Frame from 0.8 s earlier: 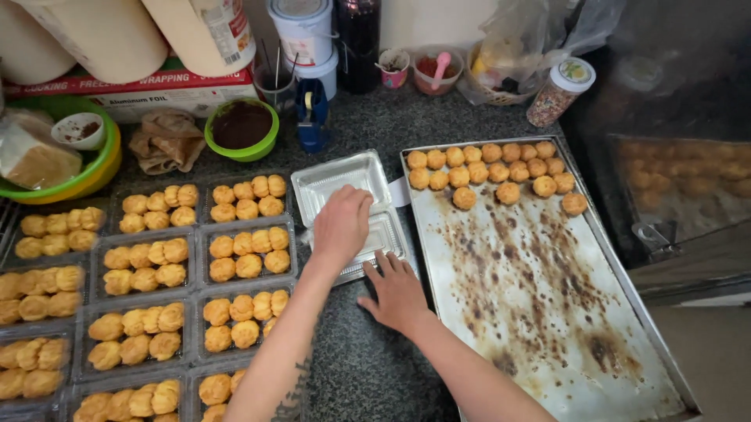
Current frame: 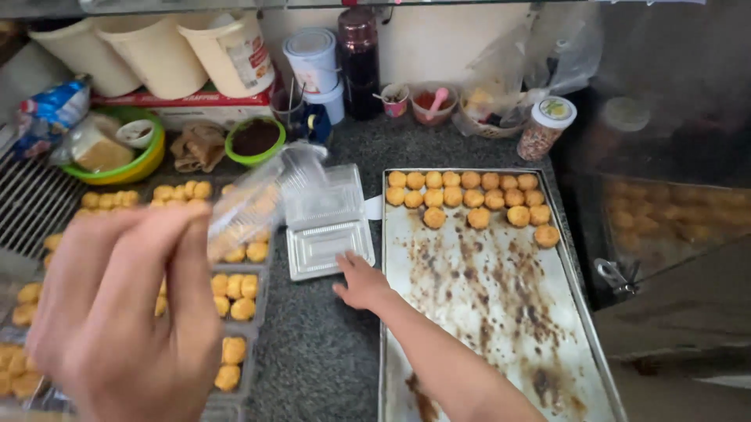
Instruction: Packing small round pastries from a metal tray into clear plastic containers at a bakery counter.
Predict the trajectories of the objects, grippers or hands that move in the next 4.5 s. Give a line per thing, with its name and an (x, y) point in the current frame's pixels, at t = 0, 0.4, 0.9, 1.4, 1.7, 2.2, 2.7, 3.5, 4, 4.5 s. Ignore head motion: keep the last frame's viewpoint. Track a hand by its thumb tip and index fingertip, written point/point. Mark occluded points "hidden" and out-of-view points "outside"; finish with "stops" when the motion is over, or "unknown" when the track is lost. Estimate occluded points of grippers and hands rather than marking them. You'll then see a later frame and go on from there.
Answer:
clear plastic clamshell container: (264, 202) (460, 299) (458, 338) (460, 345) stops
round golden pastry: (547, 236) (547, 236) (540, 242) (534, 248) (527, 249) (452, 318) (455, 321) stops
round golden pastry: (434, 218) (434, 218) (434, 218) (439, 216) (436, 223) (427, 321) (428, 319) (430, 323) (430, 323) hidden
round golden pastry: (395, 196) (395, 196) (395, 196) (395, 196) (395, 196) (395, 196) (395, 196) (401, 199) (427, 261) (438, 293)
round golden pastry: (479, 218) (479, 218) (479, 218) (479, 218) (479, 218) (479, 218) (479, 218) (480, 217) (495, 292) (484, 318)
left hand: (199, 211)/(201, 212) (480, 392)/(493, 373) (491, 378)/(481, 367) (452, 220)/(434, 204) (447, 223)/(432, 204) (439, 324)/(436, 302) (447, 305)/(440, 287) (406, 205)/(401, 190) (438, 263)/(427, 239) (445, 294)/(437, 286)
right hand: (336, 286)/(339, 256) (495, 278)/(495, 263) (535, 239)/(546, 221) (523, 249)/(541, 243) (520, 248)/(532, 238) (450, 326)/(448, 301) (451, 317)/(454, 296) (476, 224)/(485, 208) (490, 298)/(485, 273) (482, 320)/(479, 303)

